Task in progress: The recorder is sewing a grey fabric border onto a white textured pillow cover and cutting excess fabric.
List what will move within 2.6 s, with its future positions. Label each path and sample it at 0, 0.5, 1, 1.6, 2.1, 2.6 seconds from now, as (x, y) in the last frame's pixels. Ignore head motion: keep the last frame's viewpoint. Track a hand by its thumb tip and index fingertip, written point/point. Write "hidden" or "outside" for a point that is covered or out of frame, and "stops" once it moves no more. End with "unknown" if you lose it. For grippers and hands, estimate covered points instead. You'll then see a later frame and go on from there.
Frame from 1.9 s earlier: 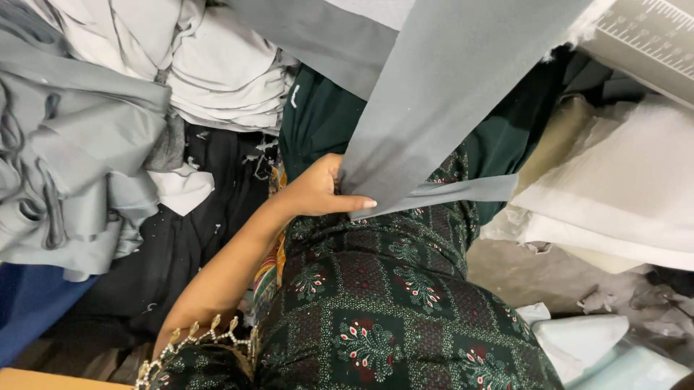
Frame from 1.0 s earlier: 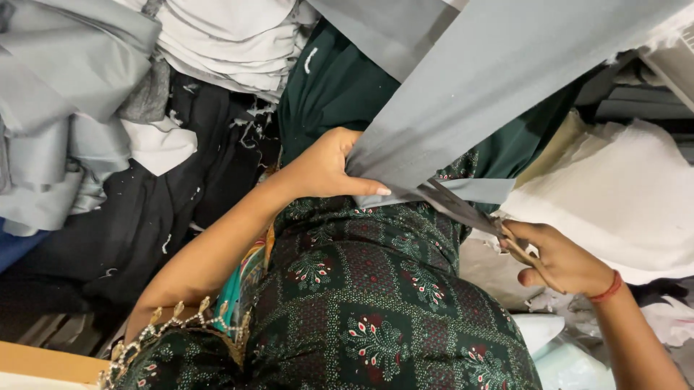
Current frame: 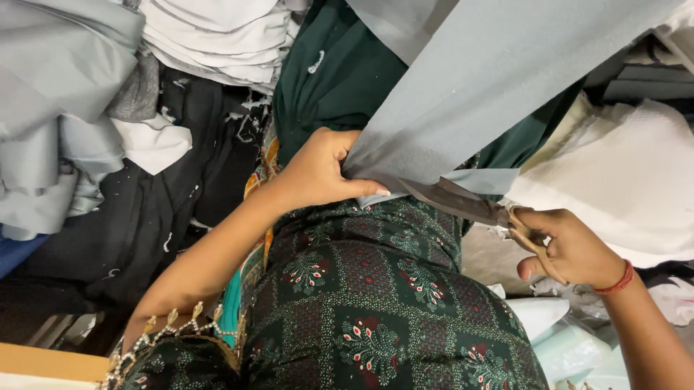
grey fabric strip: (477, 81) (480, 83) (485, 77) (494, 82) (492, 84) (495, 75)
left hand: (381, 193)/(382, 158) (384, 194)/(381, 163) (389, 200)/(385, 166) (393, 209)/(380, 176) (377, 179)/(373, 181) (380, 182)/(363, 186)
right hand: (515, 279)/(515, 237) (517, 271)/(528, 242) (523, 274)/(526, 238) (515, 271)/(510, 219) (520, 275)/(522, 230) (516, 268)/(523, 233)

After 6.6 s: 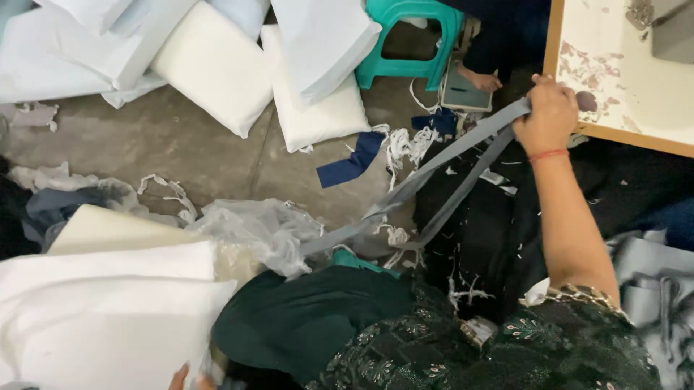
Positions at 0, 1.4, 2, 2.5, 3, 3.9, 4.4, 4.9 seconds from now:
grey fabric strip: (428, 179) (460, 180) (459, 180) (460, 179) (456, 182) (450, 176) (454, 175) (441, 168)
right hand: (525, 111)/(531, 100) (531, 111)/(529, 103) (531, 107)/(531, 102) (531, 106)/(532, 100) (536, 106)/(538, 97) (541, 101)/(546, 91) (537, 92)/(544, 87) (530, 87)/(539, 87)

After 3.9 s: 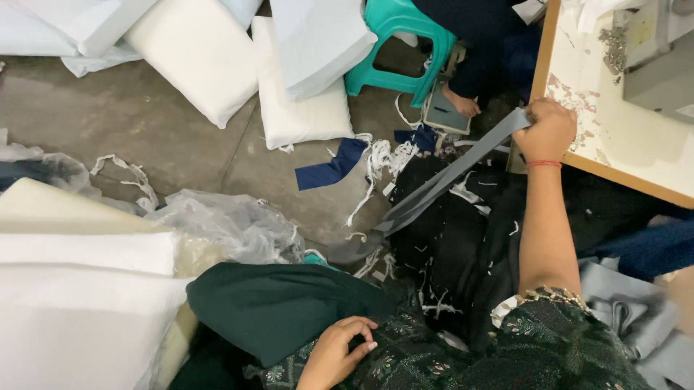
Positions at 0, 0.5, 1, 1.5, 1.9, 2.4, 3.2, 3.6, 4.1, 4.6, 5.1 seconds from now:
grey fabric strip: (437, 186) (441, 186) (430, 178) (437, 189) (432, 191) (430, 191) (431, 191) (441, 195) (445, 198) (442, 194) (443, 190)
left hand: (374, 344)/(364, 340) (373, 343)/(364, 339) (360, 322)/(364, 324) (369, 338)/(363, 332) (370, 339)/(364, 333) (372, 339)/(367, 332) (371, 338)/(365, 333) (371, 339)/(365, 333) (372, 338)/(364, 334) (369, 337)/(363, 328) (383, 249)/(381, 228)
right hand: (524, 127)/(530, 118) (522, 119)/(528, 114) (517, 113)/(525, 114) (519, 118)/(524, 121) (520, 116)/(524, 121) (519, 117)/(524, 121) (518, 122)/(522, 123) (518, 120)/(521, 123) (516, 118)/(521, 122) (517, 117)/(520, 121) (511, 117)/(519, 123)

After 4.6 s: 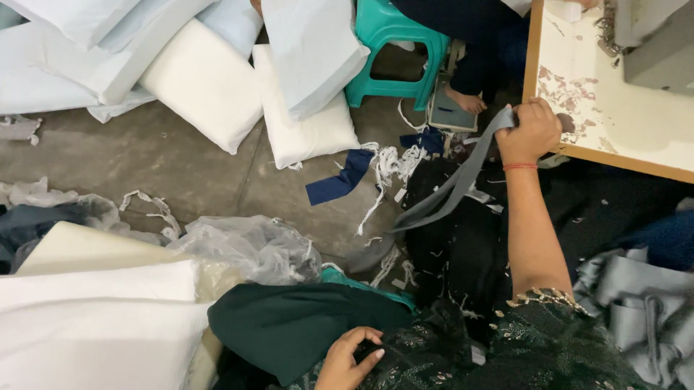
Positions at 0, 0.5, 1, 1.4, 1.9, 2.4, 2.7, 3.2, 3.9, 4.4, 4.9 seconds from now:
grey fabric strip: (445, 197) (444, 194) (437, 195) (437, 197) (437, 199) (437, 202) (441, 206) (446, 214) (440, 200) stops
left hand: (381, 350)/(375, 342) (382, 261)/(379, 240) (355, 277)/(350, 278) (352, 277)/(348, 277) (350, 278)/(346, 280) (347, 281)/(343, 282) (343, 284)/(343, 282) (343, 283)/(343, 282) (343, 283)/(343, 282) (352, 280)/(350, 280) (352, 282)/(351, 281)

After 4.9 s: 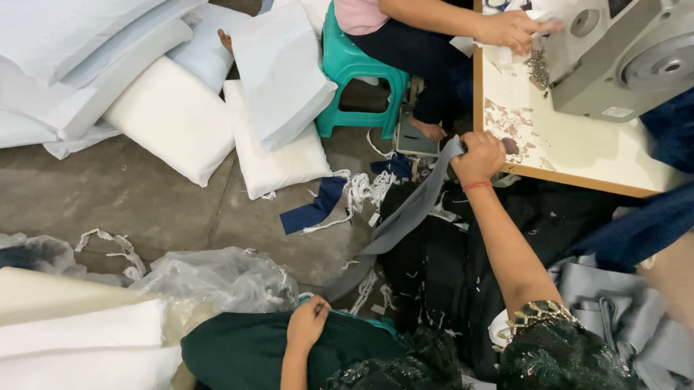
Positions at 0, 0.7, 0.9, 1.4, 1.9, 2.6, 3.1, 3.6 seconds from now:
grey fabric strip: (407, 217) (398, 219) (400, 220) (398, 223) (393, 225) (396, 223) (398, 226) (323, 268)
left hand: (326, 308)/(326, 307) (322, 309)/(322, 307) (322, 309)/(322, 308) (323, 310)/(322, 310) (322, 312)/(320, 312) (315, 313)/(314, 311) (313, 312)/(312, 310) (260, 354)/(260, 351)
right hand: (458, 141)/(463, 145) (458, 148)/(463, 146) (456, 144)/(462, 146) (456, 141)/(462, 147) (455, 146)/(460, 145) (453, 147)/(458, 150) (454, 151)/(457, 152) (279, 258)/(268, 254)

